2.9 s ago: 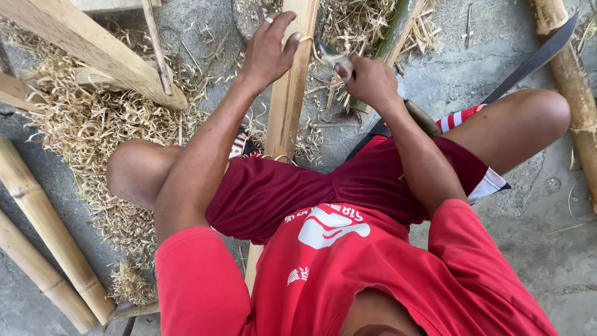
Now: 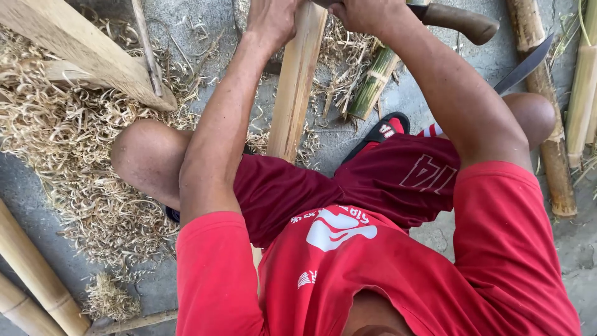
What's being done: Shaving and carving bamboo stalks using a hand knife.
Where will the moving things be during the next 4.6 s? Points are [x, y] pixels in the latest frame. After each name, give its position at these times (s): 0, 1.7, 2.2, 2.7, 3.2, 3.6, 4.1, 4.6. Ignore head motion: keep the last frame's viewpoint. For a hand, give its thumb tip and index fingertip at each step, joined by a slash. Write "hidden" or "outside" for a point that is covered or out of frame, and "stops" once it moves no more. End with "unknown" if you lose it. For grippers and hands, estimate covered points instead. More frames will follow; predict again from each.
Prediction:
curved knife with wooden handle: [396, 9] [380, 30] [366, 78] [361, 91] [366, 64] [360, 99] [349, 122] [366, 76]
left hand: [285, 9]/outside [287, 21]/[292, 18] [278, 60]/[287, 60] [268, 84]/[275, 89] [288, 37]/[293, 34] [286, 71]/[287, 74] [275, 97]/[274, 105] [283, 46]/[288, 48]
right hand: [332, 7]/[342, 3] [323, 31]/[332, 23] [312, 78]/[330, 75] [311, 91]/[328, 86] [322, 53]/[335, 53] [315, 89]/[330, 87] [310, 116]/[325, 115] [319, 65]/[332, 61]

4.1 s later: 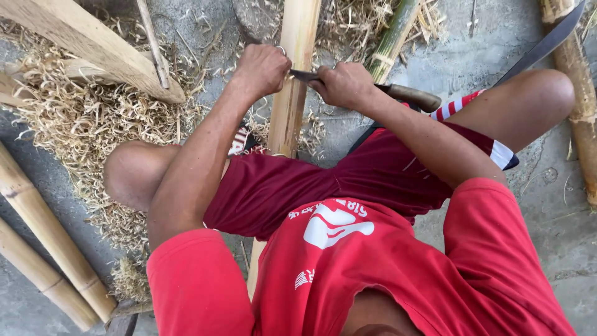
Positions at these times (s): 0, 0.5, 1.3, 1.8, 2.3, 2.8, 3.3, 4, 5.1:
curved knife with wooden handle: [354, 84] [371, 32] [356, 88] [343, 115] [368, 32] [360, 78] [348, 114] [411, 88] outside
pale shaved bamboo pole: [288, 105] [288, 105] [288, 105] [288, 105] [288, 105] [288, 105] [288, 105] [273, 126] [280, 117]
left hand: [277, 61]/[277, 70] [283, 4]/[288, 6] [282, 68]/[281, 71] [273, 99]/[275, 101] [282, 10]/[285, 10] [280, 61]/[280, 62] [271, 101]/[273, 103] [285, 91]/[267, 57] [297, 109]/[276, 62]
right hand: [313, 78]/[329, 78] [320, 22]/[334, 17] [311, 84]/[327, 80] [306, 113]/[317, 110] [316, 25]/[331, 22] [311, 76]/[328, 75] [302, 115]/[320, 113] [464, 40]/[437, 57] outside

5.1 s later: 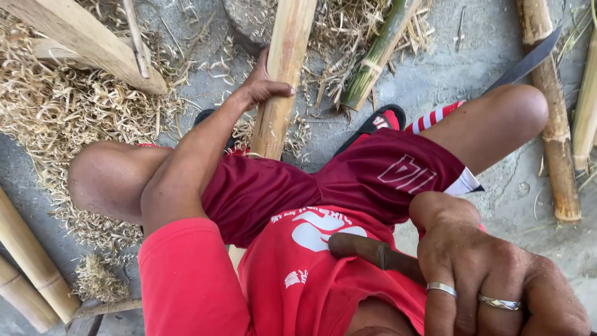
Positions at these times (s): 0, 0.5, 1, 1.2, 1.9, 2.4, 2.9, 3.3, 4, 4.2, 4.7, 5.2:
curved knife with wooden handle: [457, 285] [462, 270] [357, 112] [325, 137] [304, 122] [377, 1] [353, 1] [342, 5] [331, 6] [333, 6] outside [334, 12]
pale shaved bamboo pole: [278, 101] [277, 109] [275, 117] [276, 115] [284, 87] [284, 87] [284, 87] [284, 87] [291, 81] [293, 79] [295, 75] [294, 75]
left hand: [294, 96]/[277, 48] [300, 94]/[276, 61] [247, 161]/[241, 160] [259, 150]/[245, 144] outside outside outside outside [311, 69]/[276, 32] [314, 70]/[278, 33] stops
right hand: [543, 321]/[536, 329] [542, 293]/[512, 299] [373, 66]/[362, 76] [329, 95]/[320, 104] [306, 119]/[288, 114] [374, 4]/[379, 9] [352, 6]/outside [351, 11]/outside [335, 15]/[357, 21] [333, 19]/[357, 21] [341, 8]/[361, 19] [342, 9]/[365, 16]

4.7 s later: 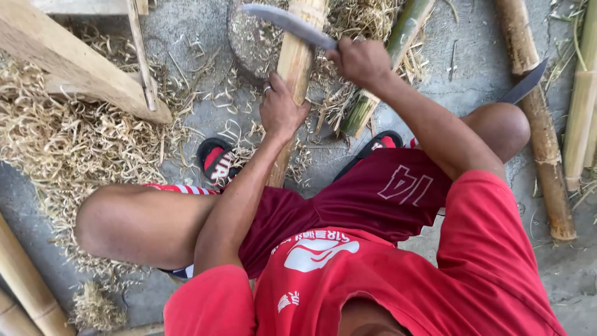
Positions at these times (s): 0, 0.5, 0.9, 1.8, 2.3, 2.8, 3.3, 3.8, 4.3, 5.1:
curved knife with wooden handle: [326, 42] [322, 54] [323, 53] [333, 22] [325, 32] [327, 28] [325, 47] [332, 28] [339, 2] [323, 33]
left hand: [307, 107]/[268, 74] [309, 106]/[269, 73] [310, 105]/[270, 72] [309, 99]/[271, 67] [311, 97]/[271, 63] stops
right hand: [328, 51]/[348, 60] [330, 52]/[352, 57] [325, 65]/[346, 66] [332, 40]/[353, 47] [328, 45]/[352, 50] [331, 29]/[356, 41] [329, 43]/[354, 46] [337, 35]/[362, 39] [337, 23]/[357, 34] [328, 37]/[353, 44]

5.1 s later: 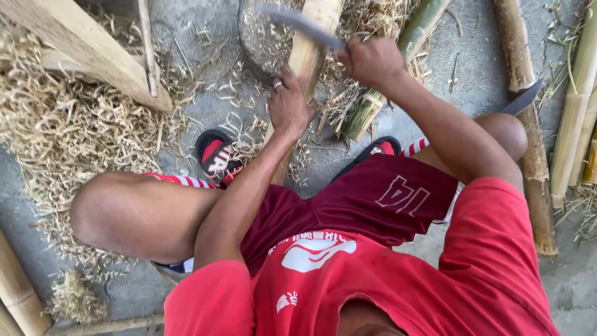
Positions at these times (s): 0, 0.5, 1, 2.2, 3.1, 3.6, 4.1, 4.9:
curved knife with wooden handle: [334, 43] [334, 49] [340, 33] [343, 31] [340, 38] [328, 54] [341, 30] [325, 57]
right hand: [340, 47]/[362, 57] [340, 48]/[364, 52] [342, 41]/[365, 51] [339, 49]/[359, 55] [337, 50]/[355, 61] [329, 65]/[349, 69] [335, 51]/[355, 58] [327, 62]/[347, 66]

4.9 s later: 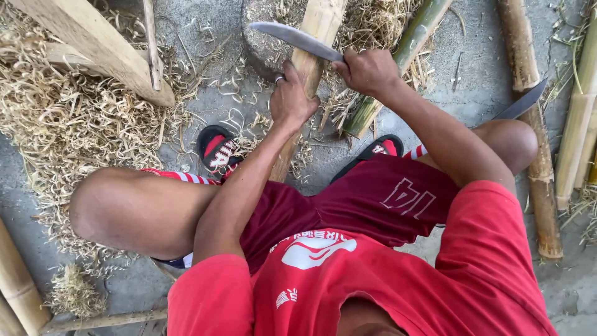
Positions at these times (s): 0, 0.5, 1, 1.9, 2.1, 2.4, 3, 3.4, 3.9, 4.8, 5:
curved knife with wooden handle: [332, 55] [334, 60] [331, 61] [356, 19] [360, 18] [342, 41] [328, 66] [347, 38] [335, 57] [334, 48] [342, 35]
left hand: [313, 99]/[284, 59] [312, 101]/[282, 61] [311, 100]/[281, 62] [316, 104]/[287, 63] [316, 106]/[286, 64] [314, 105]/[285, 66] [313, 104]/[285, 73] [311, 105]/[284, 78] [315, 103]/[287, 78] stops
right hand: [334, 61]/[355, 65] [342, 57]/[361, 62] [338, 63]/[361, 65] [355, 33]/[370, 47] [353, 38]/[369, 48] [340, 56]/[362, 62] [332, 72]/[353, 74] [341, 59]/[361, 67] [336, 65]/[358, 72] [339, 53]/[359, 66] [340, 52]/[359, 64]

